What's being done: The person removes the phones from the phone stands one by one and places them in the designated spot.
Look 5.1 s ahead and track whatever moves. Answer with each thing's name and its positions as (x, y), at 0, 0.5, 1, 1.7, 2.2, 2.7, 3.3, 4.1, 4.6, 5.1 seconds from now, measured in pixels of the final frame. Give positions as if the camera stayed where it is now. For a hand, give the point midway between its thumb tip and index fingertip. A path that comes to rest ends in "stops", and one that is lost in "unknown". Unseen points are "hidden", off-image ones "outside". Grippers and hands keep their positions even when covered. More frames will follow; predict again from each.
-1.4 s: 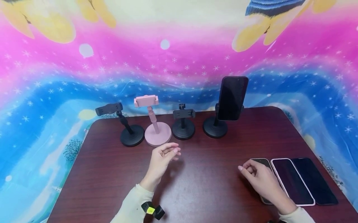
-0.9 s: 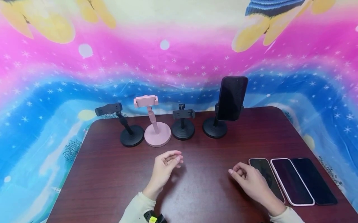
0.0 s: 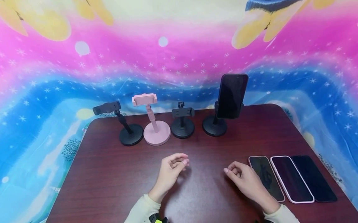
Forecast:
black phone stand with round base: (215, 121) (215, 121) (215, 121) (215, 121) (215, 121) (215, 121) (215, 121) (219, 123) (219, 125) (220, 128)
left hand: (189, 160) (192, 159) (197, 154) (204, 141) (207, 135) (212, 121) (219, 105) (224, 102) (224, 104) (224, 107)
right hand: (228, 171) (230, 166) (232, 160) (237, 153) (240, 146) (240, 141) (241, 136) (243, 129) (244, 129) (247, 131)

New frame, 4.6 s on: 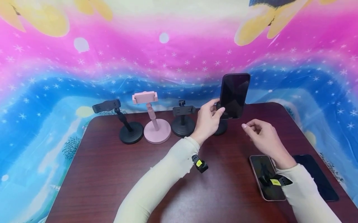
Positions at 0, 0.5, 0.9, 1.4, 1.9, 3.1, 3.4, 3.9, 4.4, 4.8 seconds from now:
black smartphone: (234, 96) (234, 99) (232, 101) (231, 107) (223, 112) (195, 115) (192, 116) (186, 118) (186, 120) (188, 124)
black phone stand with round base: (221, 124) (222, 127) (221, 129) (221, 136) (214, 144) (195, 150) (191, 149) (186, 149) (185, 150) (185, 153)
left hand: (226, 103) (225, 106) (224, 109) (222, 115) (215, 120) (189, 124) (185, 124) (180, 126) (179, 127) (181, 131)
right hand: (246, 128) (249, 130) (251, 129) (251, 130) (249, 131) (241, 133) (240, 134) (238, 135) (232, 135) (224, 135)

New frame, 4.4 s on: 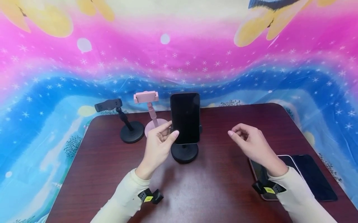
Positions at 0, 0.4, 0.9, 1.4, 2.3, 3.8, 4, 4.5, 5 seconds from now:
black smartphone: (186, 119) (188, 123) (188, 126) (188, 128) stops
black phone stand with round base: (185, 148) (185, 151) (185, 154) stops
left hand: (180, 127) (181, 130) (181, 134) (180, 136) (181, 136) (177, 135) stops
right hand: (231, 135) (223, 135) (211, 132) (196, 130) (191, 128) stops

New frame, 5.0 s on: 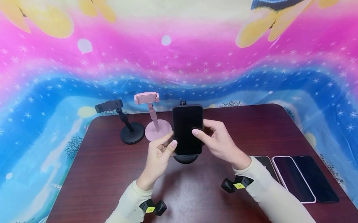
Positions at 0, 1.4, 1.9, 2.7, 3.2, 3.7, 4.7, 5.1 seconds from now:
left hand: (179, 136) (179, 138) (179, 140) (176, 139) (176, 140) stops

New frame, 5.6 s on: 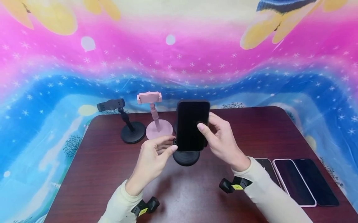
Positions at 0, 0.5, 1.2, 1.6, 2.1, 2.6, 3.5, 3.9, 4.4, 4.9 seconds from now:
black smartphone: (192, 126) (192, 124) (191, 125) (193, 123) (216, 102) (217, 108) (218, 110) (218, 110) (217, 110) (215, 112)
right hand: (196, 122) (196, 119) (195, 120) (197, 118) (219, 101) (223, 104) (224, 105) stops

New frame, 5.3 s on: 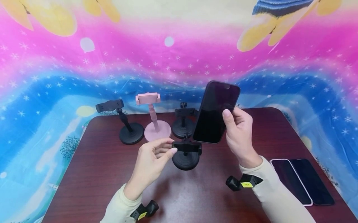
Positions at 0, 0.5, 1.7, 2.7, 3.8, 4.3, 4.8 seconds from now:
black smartphone: (216, 112) (218, 113) (218, 115) (220, 118) (239, 128) (246, 133) (249, 138)
black phone stand with round base: (186, 152) (188, 153) (187, 153) (187, 153) (191, 153) (195, 150) (201, 144)
left hand: (177, 146) (178, 148) (180, 146) (184, 149) (189, 148) (192, 145) (199, 138)
right hand: (222, 106) (224, 107) (224, 108) (227, 111) (246, 123) (253, 129) (257, 135)

